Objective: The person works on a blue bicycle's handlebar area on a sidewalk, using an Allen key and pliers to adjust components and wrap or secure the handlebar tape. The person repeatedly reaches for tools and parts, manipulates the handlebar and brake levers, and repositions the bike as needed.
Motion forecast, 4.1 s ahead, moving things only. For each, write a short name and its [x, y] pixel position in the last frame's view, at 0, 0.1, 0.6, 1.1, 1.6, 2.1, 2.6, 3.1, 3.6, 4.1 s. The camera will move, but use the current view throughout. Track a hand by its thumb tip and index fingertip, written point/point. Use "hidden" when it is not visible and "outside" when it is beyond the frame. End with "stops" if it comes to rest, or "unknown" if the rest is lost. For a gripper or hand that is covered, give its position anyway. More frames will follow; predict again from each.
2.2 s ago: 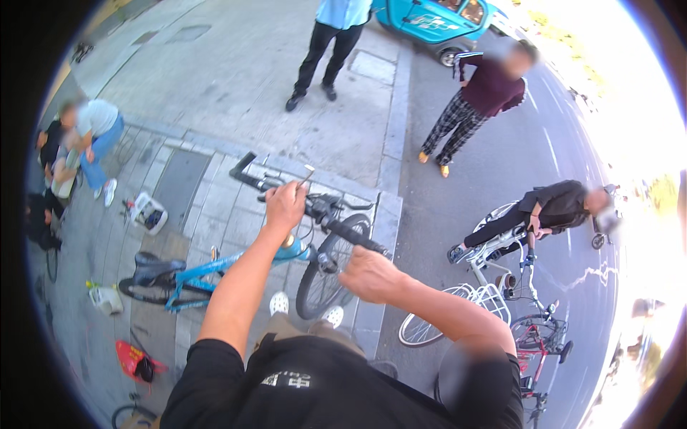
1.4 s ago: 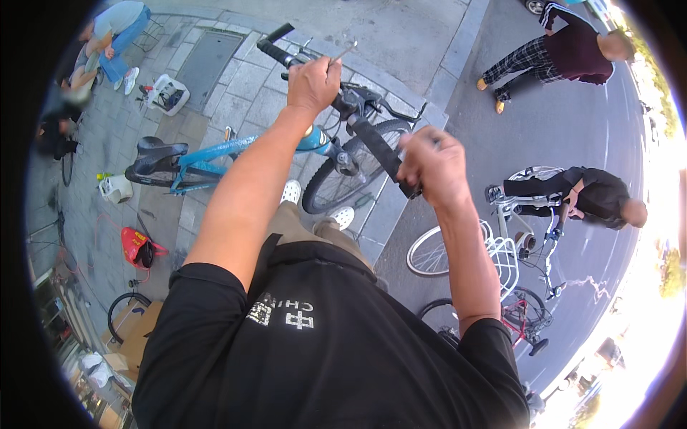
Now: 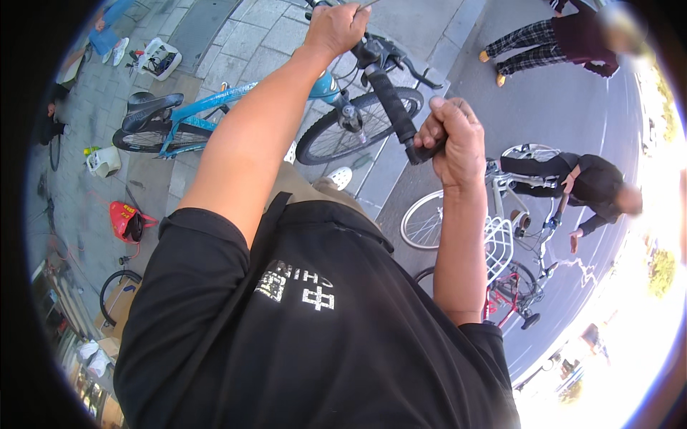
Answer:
blue mountain bicycle: [274, 97] [276, 99] [277, 105] [283, 125] [548, 186] [358, 103] [306, 112] [449, 129] [474, 173] [289, 203]
silver L-shaped Allen key: [367, 5] [364, 10] [338, 53] [328, 104] [318, 169] [423, 132] [413, 190] [333, 215] [250, 206] [249, 207]
green-handled pliers: hidden hidden hidden hidden [366, 167] [366, 167] [366, 167] [355, 199] [373, 211] [336, 235]
left hand: [368, 12]/[360, 19] [368, 7]/[357, 19] [354, 71]/[357, 86] [420, 166]/[408, 144] [338, 200]/[328, 198] [416, 141]/[395, 156] [415, 198]/[387, 202] [342, 222]/[325, 219] [264, 228]/[253, 215] [255, 223]/[248, 215]
right hand: [434, 100]/[438, 111] [437, 101]/[438, 110] [462, 114]/[436, 112] [428, 163]/[404, 154] [386, 200]/[384, 195] [366, 182]/[365, 182] [351, 175]/[352, 172] [346, 209]/[348, 207] [369, 224]/[365, 215] [340, 249]/[339, 226]

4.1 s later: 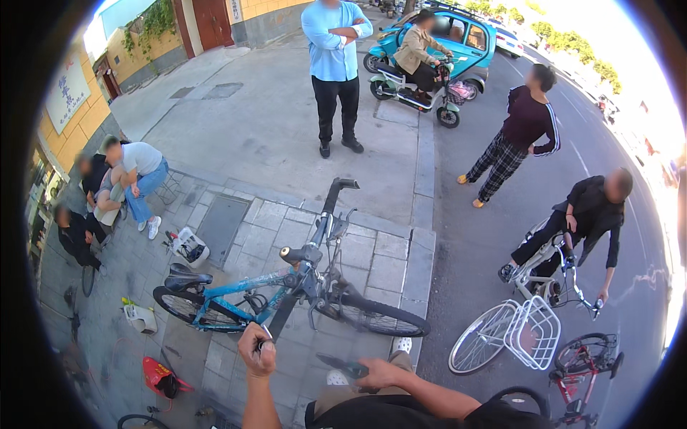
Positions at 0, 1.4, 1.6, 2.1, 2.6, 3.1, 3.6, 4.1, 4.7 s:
blue mountain bicycle: [274, 292] [248, 316] [252, 312] [252, 312] [260, 315] [278, 314] [286, 320] [306, 312] [306, 313]
silver L-shaped Allen key: [264, 334] [200, 353] [224, 389] [227, 409] [203, 334] [240, 330] [248, 325] [269, 315] [287, 307]
green-handled pliers: [346, 367] [299, 307] [281, 362] [298, 311] [301, 365] [307, 355] [314, 363] [321, 375] [323, 373]
left hand: [268, 343]/[264, 342] [199, 347]/[211, 351] [216, 383]/[228, 388] [218, 403]/[230, 407] [215, 332]/[216, 328] [251, 333]/[248, 329] [260, 336]/[265, 336] [275, 332]/[281, 332] [291, 322]/[297, 322]
right hand: [357, 383]/[355, 367] [294, 339]/[299, 335] [271, 371]/[280, 367] [286, 340]/[297, 337] [316, 382]/[319, 378] [317, 370]/[319, 362] [317, 378]/[318, 371] [328, 383]/[327, 375] [340, 387]/[338, 379]

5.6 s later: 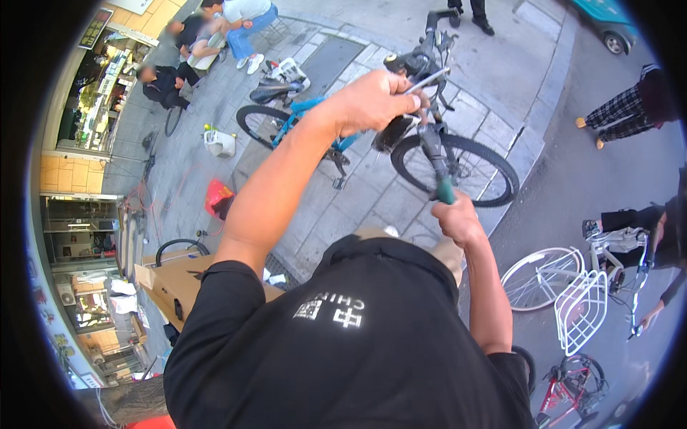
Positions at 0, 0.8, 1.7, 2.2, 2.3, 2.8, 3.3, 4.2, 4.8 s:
blue mountain bicycle: [360, 113] [383, 103] [400, 90] [421, 82] [419, 83] [389, 99] [398, 88] [403, 63] [398, 72]
silver L-shaped Allen key: [424, 83] [437, 101] [431, 105] [442, 100] [446, 100] [495, 85] [526, 49] [537, 54] [543, 65]
green-handled pliers: [439, 169] [439, 186] [440, 187] [438, 198] [444, 185] [496, 186] [487, 238] [448, 117] [478, 75]
left hand: [422, 96]/[425, 105] [431, 127]/[431, 126] [425, 134]/[425, 129] [442, 122]/[441, 118] [446, 126]/[445, 123] [492, 98]/[491, 101] [524, 57]/[523, 65] [527, 52]/[532, 75] [535, 69]/[536, 86]
right hand: [435, 206]/[434, 204] [444, 218]/[445, 216] [429, 224]/[429, 224] [440, 221]/[439, 219] [448, 216]/[447, 219] [485, 218]/[486, 217] [474, 259]/[479, 259] [414, 133]/[432, 145] [461, 81]/[463, 94]

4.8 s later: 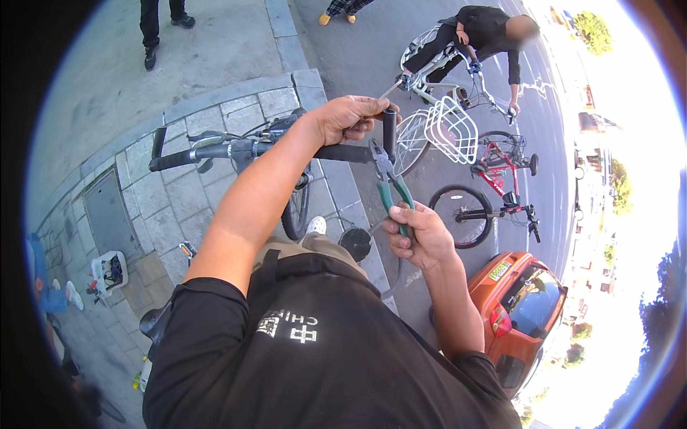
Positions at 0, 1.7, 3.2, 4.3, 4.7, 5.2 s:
blue mountain bicycle: [252, 204] [278, 194] [325, 206] [310, 220] [304, 215] [308, 208]
silver L-shaped Allen key: [390, 91] [401, 103] [307, 109] [378, 89] [388, 88] [385, 86]
green-handled pliers: [390, 182] [369, 229] [348, 179] [345, 213] [373, 193] [367, 184]
left hand: [389, 105]/[396, 118] [408, 116]/[389, 131] [309, 94]/[311, 108] [380, 95]/[370, 111] [387, 95]/[385, 109] [385, 95]/[383, 108]
right hand: [393, 207]/[401, 213] [378, 248]/[388, 252] [350, 190]/[343, 203] [362, 217]/[359, 229] [369, 212]/[366, 221] [361, 196]/[360, 210]

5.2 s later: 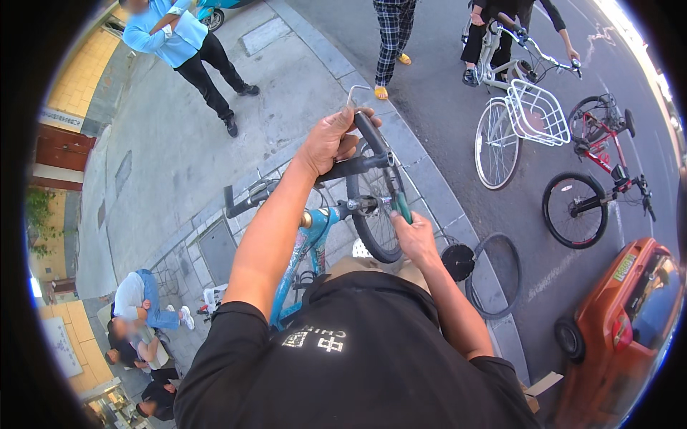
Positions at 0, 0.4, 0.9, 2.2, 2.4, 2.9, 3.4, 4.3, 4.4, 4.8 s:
blue mountain bicycle: [313, 231] [316, 224] [314, 220] [285, 226] [285, 224] [288, 221] [292, 224] [295, 223] [298, 221] [306, 217]
silver L-shaped Allen key: [351, 95] [350, 101] [359, 90] [388, 103] [398, 115] [403, 115] [396, 111] [384, 94] [389, 98] [374, 89]
green-handled pliers: [398, 196] [411, 175] [413, 210] [313, 198] [315, 184] [327, 187] [358, 228] [407, 184] [388, 211] [389, 201]
left hand: [347, 105]/[370, 116] [348, 114]/[371, 123] [387, 115]/[386, 111] [388, 116]/[375, 126] [396, 125]/[384, 137] [396, 125]/[388, 134] [392, 121]/[359, 125] [383, 109]/[361, 118] [388, 112]/[366, 120] [375, 110]/[356, 123]
right hand: [394, 210]/[398, 225] [395, 200]/[397, 216] [411, 230]/[414, 242] [330, 194]/[328, 212] [339, 178]/[331, 196] [349, 183]/[343, 198] [358, 228]/[353, 241] [395, 189]/[393, 202] [385, 209]/[384, 221] [378, 226]/[381, 235]

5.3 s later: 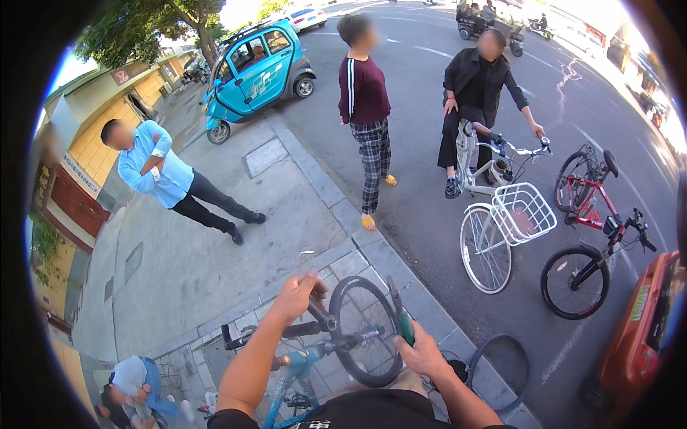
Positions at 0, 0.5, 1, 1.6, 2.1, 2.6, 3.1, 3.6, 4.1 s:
blue mountain bicycle: [295, 365] [303, 379] [317, 381] [305, 403] [295, 413] [294, 418] [290, 422] [292, 417] [292, 410]
silver L-shaped Allen key: [302, 263] [304, 305] [344, 409] outside outside outside outside outside outside
green-handled pliers: [400, 314] [392, 335] [399, 340] [389, 395] outside outside [364, 428] [358, 420] [359, 428]
left hand: [311, 269]/[322, 289] [317, 299]/[336, 312] [347, 399]/[358, 399] outside outside outside outside outside outside
right hand: [397, 338]/[404, 326] [399, 349]/[403, 341] [411, 346]/[409, 339] [405, 394]/[414, 385] outside outside outside outside outside

